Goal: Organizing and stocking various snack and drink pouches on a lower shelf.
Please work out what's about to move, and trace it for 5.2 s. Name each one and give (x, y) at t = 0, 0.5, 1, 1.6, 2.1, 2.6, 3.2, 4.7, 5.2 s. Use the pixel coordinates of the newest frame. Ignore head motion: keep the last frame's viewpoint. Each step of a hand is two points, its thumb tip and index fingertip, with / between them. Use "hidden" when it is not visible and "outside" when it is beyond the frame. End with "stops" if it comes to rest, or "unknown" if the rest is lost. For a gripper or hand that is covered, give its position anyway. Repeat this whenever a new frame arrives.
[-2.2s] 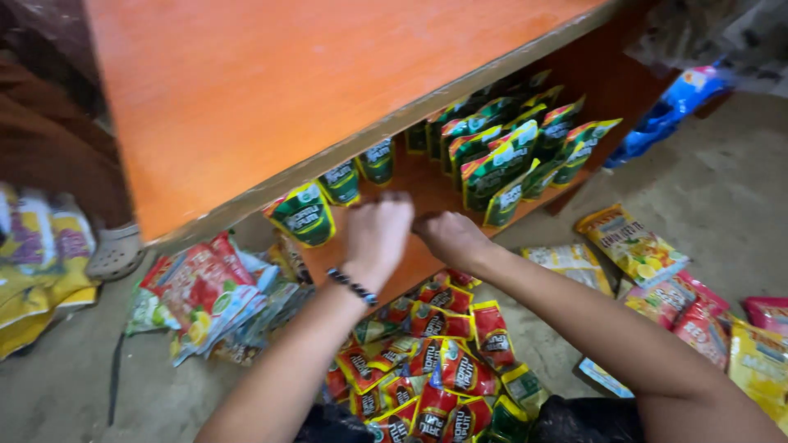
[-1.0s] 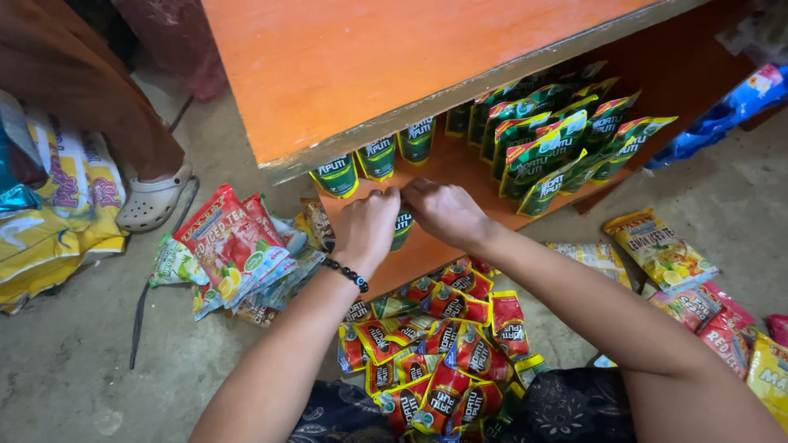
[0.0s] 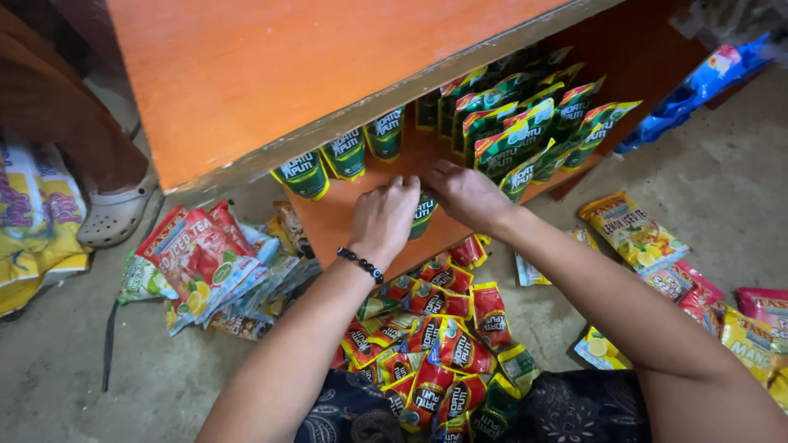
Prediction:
green Datu Puti pouch: (421, 212) (448, 203) (464, 198) (482, 190) (493, 186) (485, 190) (470, 196) stops
green Datu Puti pouch: (302, 174) (302, 174) (302, 174) (302, 174) (302, 174) (302, 174) (302, 174) (335, 218) (350, 219)
left hand: (405, 195)/(406, 193) (426, 190)/(427, 184) (431, 193)/(434, 185) (448, 195)/(451, 181) (458, 188)/(462, 179) (456, 185)/(459, 176) (377, 184)/(380, 173) (315, 201)/(314, 196) (333, 203)/(332, 202)
right hand: (427, 194)/(428, 183) (449, 188)/(444, 172) (473, 179)/(470, 170) (487, 172)/(486, 164) (497, 169)/(493, 158) (482, 178)/(480, 165) (445, 184)/(434, 175) (350, 194)/(326, 178) (350, 197)/(345, 185)

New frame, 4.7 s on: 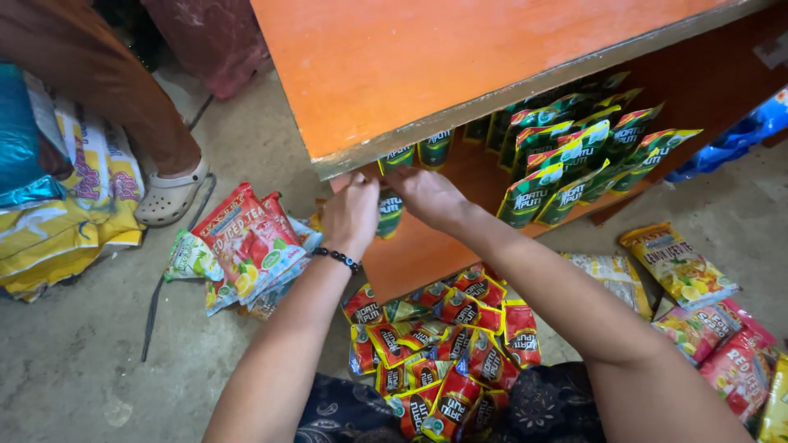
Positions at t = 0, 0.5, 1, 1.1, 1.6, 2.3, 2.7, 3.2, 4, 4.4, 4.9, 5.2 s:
green Datu Puti pouch: (388, 212) (402, 215) (435, 205) (445, 202) (467, 193) (483, 189) (499, 185) (517, 179) (521, 175) (517, 186) stops
left hand: (371, 193)/(369, 189) (387, 197)/(385, 197) (416, 193)/(415, 193) (425, 192)/(424, 191) (441, 185)/(440, 185) (459, 183)/(454, 182) (474, 178)/(465, 186) (490, 178)/(483, 181) (501, 180)/(491, 176) (441, 143)/(434, 127) (395, 161)/(388, 154) (382, 169)/(387, 137)
right hand: (404, 191)/(384, 173) (405, 194)/(401, 181) (441, 190)/(436, 178) (452, 183)/(447, 176) (484, 169)/(466, 156) (505, 168)/(488, 158) (519, 162)/(501, 147) (538, 160)/(519, 149) (535, 159)/(528, 150) (529, 160)/(510, 146) (509, 168)/(489, 154) (493, 168)/(475, 155)

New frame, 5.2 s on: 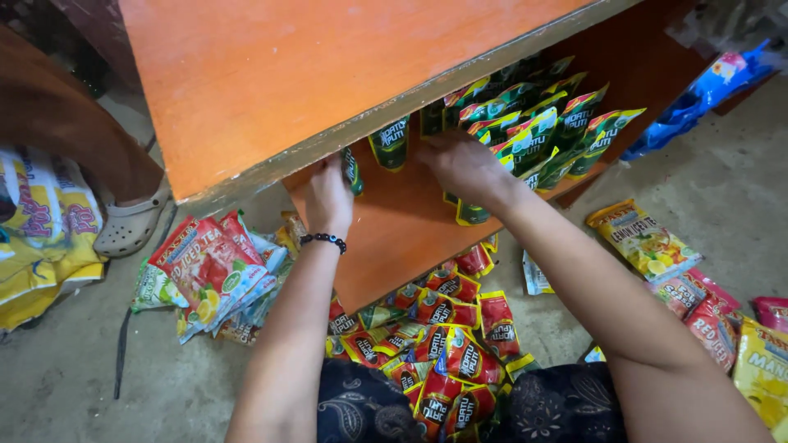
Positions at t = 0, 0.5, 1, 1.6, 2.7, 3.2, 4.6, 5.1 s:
green Datu Puti pouch: (351, 171) (377, 187) (391, 200) (397, 195) (436, 167) (440, 161) (435, 170) (435, 170)
left hand: (335, 178)/(335, 146) (368, 185)/(364, 184) (377, 184)/(379, 173) (387, 172)/(384, 167) (431, 191)/(425, 152) (436, 189)/(436, 156) (385, 158)/(382, 136) (373, 156)/(373, 155)
right hand: (440, 166)/(422, 156) (405, 181)/(378, 159) (402, 180)/(395, 173) (411, 170)/(398, 167) (446, 150)/(427, 136) (455, 148)/(451, 140) (454, 158)/(431, 136) (437, 154)/(418, 136)

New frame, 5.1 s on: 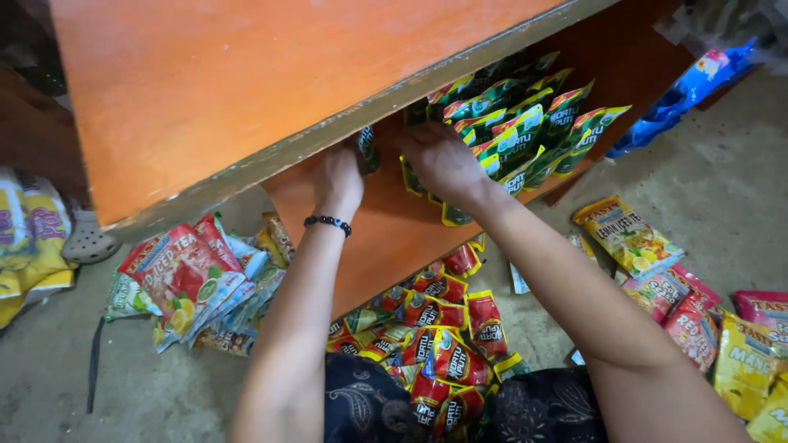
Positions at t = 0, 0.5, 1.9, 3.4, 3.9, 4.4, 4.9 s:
green Datu Puti pouch: (367, 149) (365, 205) (394, 172) (405, 147) stops
left hand: (352, 162)/(352, 160) (347, 196)/(345, 197) (380, 191)/(377, 177) (367, 297)/(364, 283) (320, 353)/(324, 343) (348, 345)/(352, 340) (363, 364)/(353, 323)
right hand: (416, 160)/(395, 142) (373, 194)/(360, 174) (415, 150)/(404, 139) (399, 208)/(390, 194) (428, 330)/(410, 328) (372, 335)/(372, 328) (369, 335)/(365, 316)

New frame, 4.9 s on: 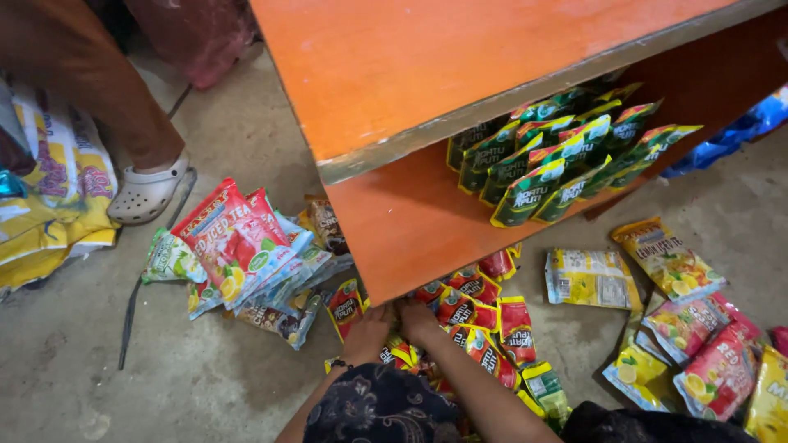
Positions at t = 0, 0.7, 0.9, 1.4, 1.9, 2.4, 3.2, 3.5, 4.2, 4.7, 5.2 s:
green Datu Puti pouch: hidden hidden hidden (357, 277) (387, 255) (392, 245) (418, 193) (418, 187) (416, 160) hidden hidden
left hand: (394, 346)/(389, 304) (355, 347)/(351, 328) (322, 340)/(323, 317) (340, 297)/(335, 295) (376, 269)/(372, 262) (394, 264)/(392, 253) (395, 195)/(397, 197) (420, 196)/(402, 202) (409, 160)/(401, 167) (423, 145)/(409, 135) (424, 136)/(408, 123)
right hand: (399, 320)/(395, 301) (352, 339)/(346, 321) (342, 321)/(334, 318) (382, 259)/(373, 261) (401, 247)/(407, 240) (406, 238)/(411, 229) (436, 171)/(440, 167) (436, 169)/(432, 162) (428, 130)/(420, 112) (436, 120)/(440, 84) (449, 116)/(453, 81)

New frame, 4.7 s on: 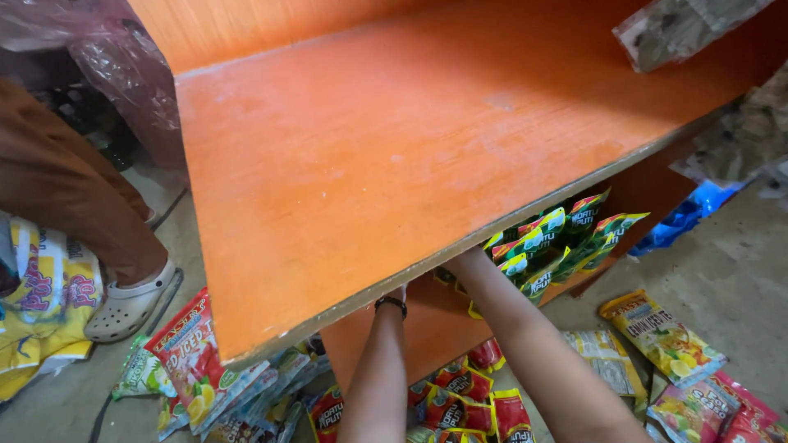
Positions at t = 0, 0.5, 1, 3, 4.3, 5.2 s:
green Datu Puti pouch: hidden hidden hidden outside (416, 362) (408, 362)
left hand: (395, 248)/(381, 237) (393, 243)/(377, 230) (401, 233)/(385, 221) outside (409, 385)/(409, 373) (406, 388)/(398, 371)
right hand: (400, 233)/(401, 200) (412, 229)/(413, 196) (416, 224)/(418, 189) outside (428, 379)/(430, 357) (428, 378)/(432, 331)

